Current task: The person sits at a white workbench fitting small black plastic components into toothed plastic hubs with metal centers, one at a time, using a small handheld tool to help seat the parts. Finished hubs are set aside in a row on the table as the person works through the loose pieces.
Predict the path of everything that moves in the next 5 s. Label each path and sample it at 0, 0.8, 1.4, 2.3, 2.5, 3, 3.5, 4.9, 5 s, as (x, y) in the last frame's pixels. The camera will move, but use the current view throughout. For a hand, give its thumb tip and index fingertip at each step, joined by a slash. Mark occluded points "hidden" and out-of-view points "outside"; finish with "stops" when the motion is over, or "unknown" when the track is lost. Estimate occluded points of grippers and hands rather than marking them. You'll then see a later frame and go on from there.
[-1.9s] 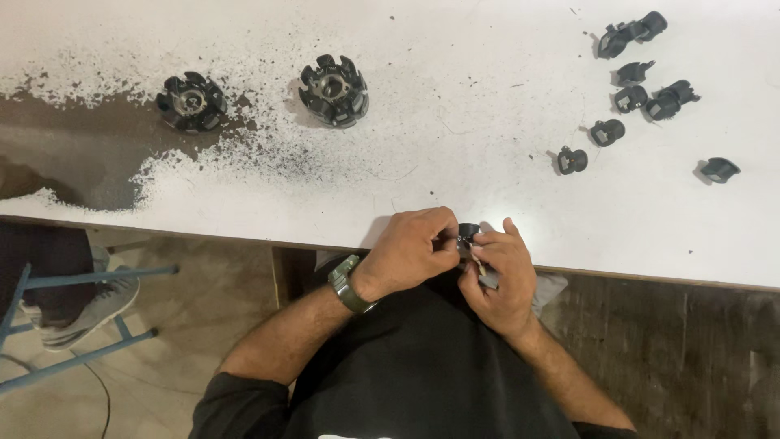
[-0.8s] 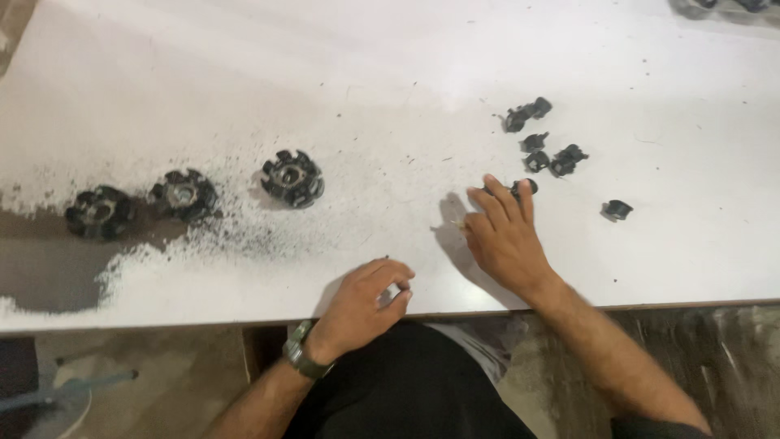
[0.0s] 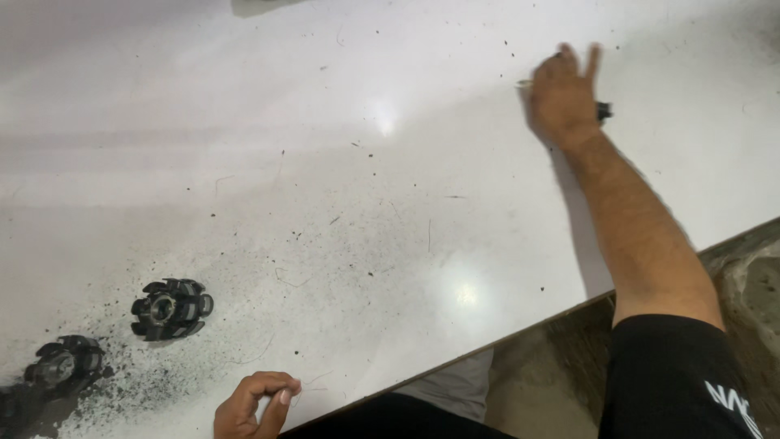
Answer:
small blade tool with yellow grip: (524, 84) (375, 220) (327, 402) (388, 320) (400, 319) (360, 340) (361, 350) stops
bunch of small black plastic bobbins: (562, 56) outside hidden hidden hidden hidden hidden hidden hidden
black toothed hub with metal center: (169, 309) (169, 309) (169, 309) (202, 360) (304, 365) (325, 362) (316, 368) (324, 363) (325, 362)
left hand: (286, 386)/(287, 385) (357, 363)/(342, 315) (203, 394)/(150, 351) (250, 380)/(196, 315) (353, 384)/(290, 315) (342, 375)/(320, 354) (323, 383)/(315, 367) (341, 358)/(330, 351) (338, 357)/(328, 353)
right hand: (508, 68)/(535, 43) (371, 220)/(367, 185) (334, 408)/(330, 409) (394, 327)/(402, 316) (407, 331)/(416, 312) (363, 344)/(368, 326) (361, 354)/(362, 340) (354, 356)/(349, 345) (358, 356)/(352, 344)

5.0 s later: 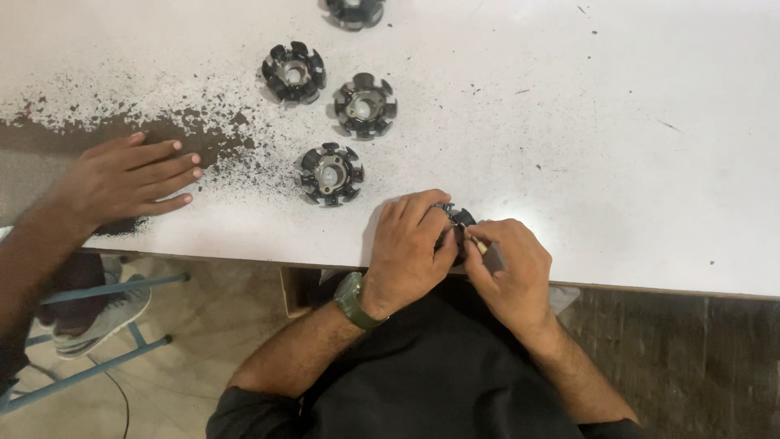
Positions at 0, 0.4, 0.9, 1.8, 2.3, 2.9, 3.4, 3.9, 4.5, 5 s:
black toothed hub with metal center: (447, 232) (448, 231) (441, 240) (419, 242) (422, 240) (419, 239) (420, 237) (435, 240) (440, 243) (441, 243)
left hand: (450, 234)/(445, 225) (446, 234)/(443, 225) (430, 241)/(418, 224) (410, 230)/(415, 215) (412, 228)/(414, 216) (410, 225)/(410, 214) (410, 224)/(412, 212) (423, 224)/(423, 215) (430, 237)/(432, 227) (429, 234)/(430, 223)
right hand: (470, 241)/(475, 228) (463, 243)/(469, 232) (464, 243)/(474, 233) (450, 248)/(460, 239) (449, 245)/(457, 235) (447, 244)/(455, 235) (448, 244)/(458, 232) (456, 235)/(465, 226) (456, 235)/(465, 228) (451, 250)/(456, 237)

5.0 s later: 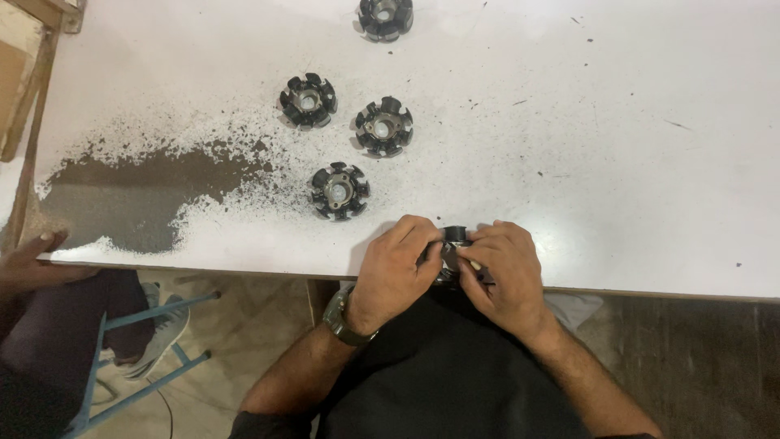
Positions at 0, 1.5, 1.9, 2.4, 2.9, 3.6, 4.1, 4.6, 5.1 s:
small blade tool with yellow grip: (472, 262) (576, 164) stops
small black plastic bobbin: outside outside outside outside outside (664, 277) (625, 272) (595, 246) outside
black toothed hub with metal center: (448, 255) (461, 254) (464, 255) (461, 252) (457, 252) (471, 257) (467, 257) (454, 251) (464, 254)
left hand: (438, 247)/(437, 236) (419, 251)/(419, 241) (433, 226)/(425, 220) (429, 219)/(420, 213) (421, 224)/(416, 214) (422, 251)/(422, 240) (422, 253)/(422, 243) (415, 236)/(414, 225) (433, 223)/(426, 217)
right hand: (461, 262)/(463, 249) outside outside outside outside (602, 268)/(653, 263) (574, 270)/(610, 255) (552, 250)/(570, 230) outside

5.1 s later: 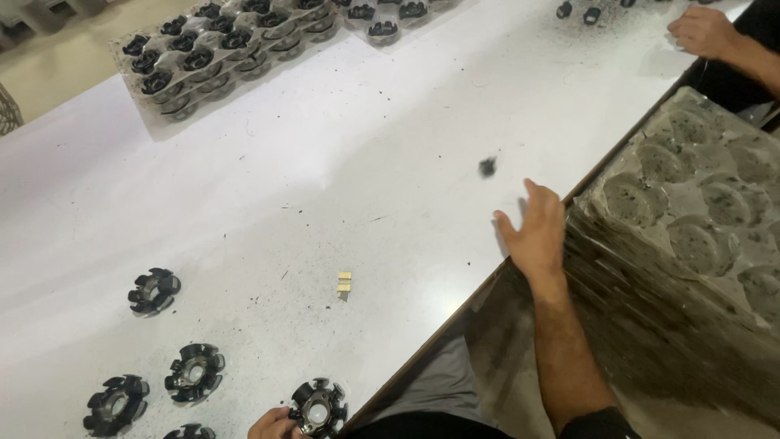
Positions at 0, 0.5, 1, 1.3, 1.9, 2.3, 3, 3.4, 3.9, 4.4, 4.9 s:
small blade tool with yellow grip: (344, 284) (344, 284) (344, 284) (344, 284) (344, 284) (344, 286) (350, 337) (328, 391) (316, 409) stops
black toothed hub with metal center: (318, 411) (316, 407) (316, 407) (318, 403) (400, 268) (409, 257) stops
black toothed hub with metal center: (190, 433) (190, 433) (190, 433) (190, 433) outside (236, 428) (267, 430) (281, 432) (304, 419) (300, 421) (307, 419)
left hand: (301, 399)/(292, 400) (298, 429)/(291, 421) outside outside (253, 434)/(179, 406) (283, 415)/(205, 404) (312, 433)/(236, 403) (318, 432)/(283, 418) (309, 419)/(295, 414) (303, 420)/(291, 415) (312, 417)/(298, 417)
right hand: (492, 212)/(520, 178) (413, 281)/(416, 260) (414, 297)/(412, 275) (372, 429)/(347, 394) (412, 286)/(408, 258) (366, 270)/(345, 270) (367, 338)/(363, 317) (344, 390)/(336, 371) (334, 404)/(318, 396) (332, 407)/(316, 401) (326, 406)/(316, 400)

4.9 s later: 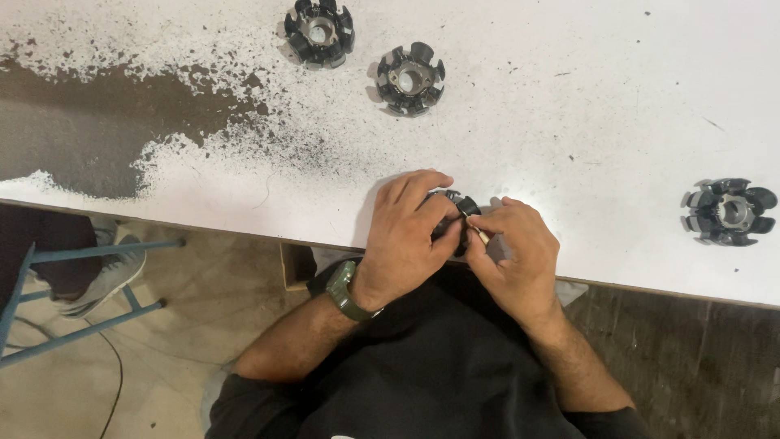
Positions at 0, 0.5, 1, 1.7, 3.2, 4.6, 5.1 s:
small blade tool with yellow grip: (480, 233) (481, 236) (497, 224) (487, 221) (486, 208) (483, 215) (476, 227)
left hand: (457, 225)/(450, 215) (452, 220)/(447, 209) (428, 206)/(417, 189) (445, 219)/(446, 194) (468, 322)/(462, 310) (432, 219)/(437, 205) (436, 211)/(436, 202)
right hand: (473, 230)/(478, 220) (471, 231)/(478, 222) (489, 225)/(499, 216) (475, 219)/(486, 210) (478, 209)/(491, 199) (466, 216)/(475, 206) (466, 229)/(476, 218)

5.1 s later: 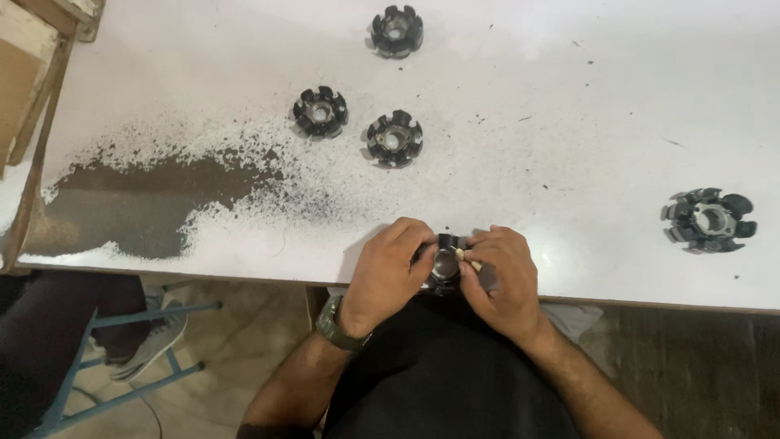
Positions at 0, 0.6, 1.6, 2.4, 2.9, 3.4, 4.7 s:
small blade tool with yellow grip: (467, 259) (457, 258) (467, 248) (535, 214) (480, 241) (482, 248) (476, 270)
black toothed hub with metal center: (445, 262) (444, 264) (461, 259) (659, 159) stops
black toothed hub with metal center: (394, 139) (394, 139) (394, 139) (443, 235) (446, 243) (451, 243) (452, 260)
left hand: (432, 249)/(432, 240) (432, 256)/(432, 248) (437, 256)/(432, 244) (454, 269)/(442, 195) (446, 230)/(437, 224) (457, 249)/(447, 229) (455, 268)/(452, 255)
right hand: (463, 263)/(468, 252) (456, 267)/(461, 260) (474, 257)/(477, 253) (541, 227)/(540, 218) (471, 241)/(477, 231) (476, 249)/(484, 239) (471, 268)/(472, 259)

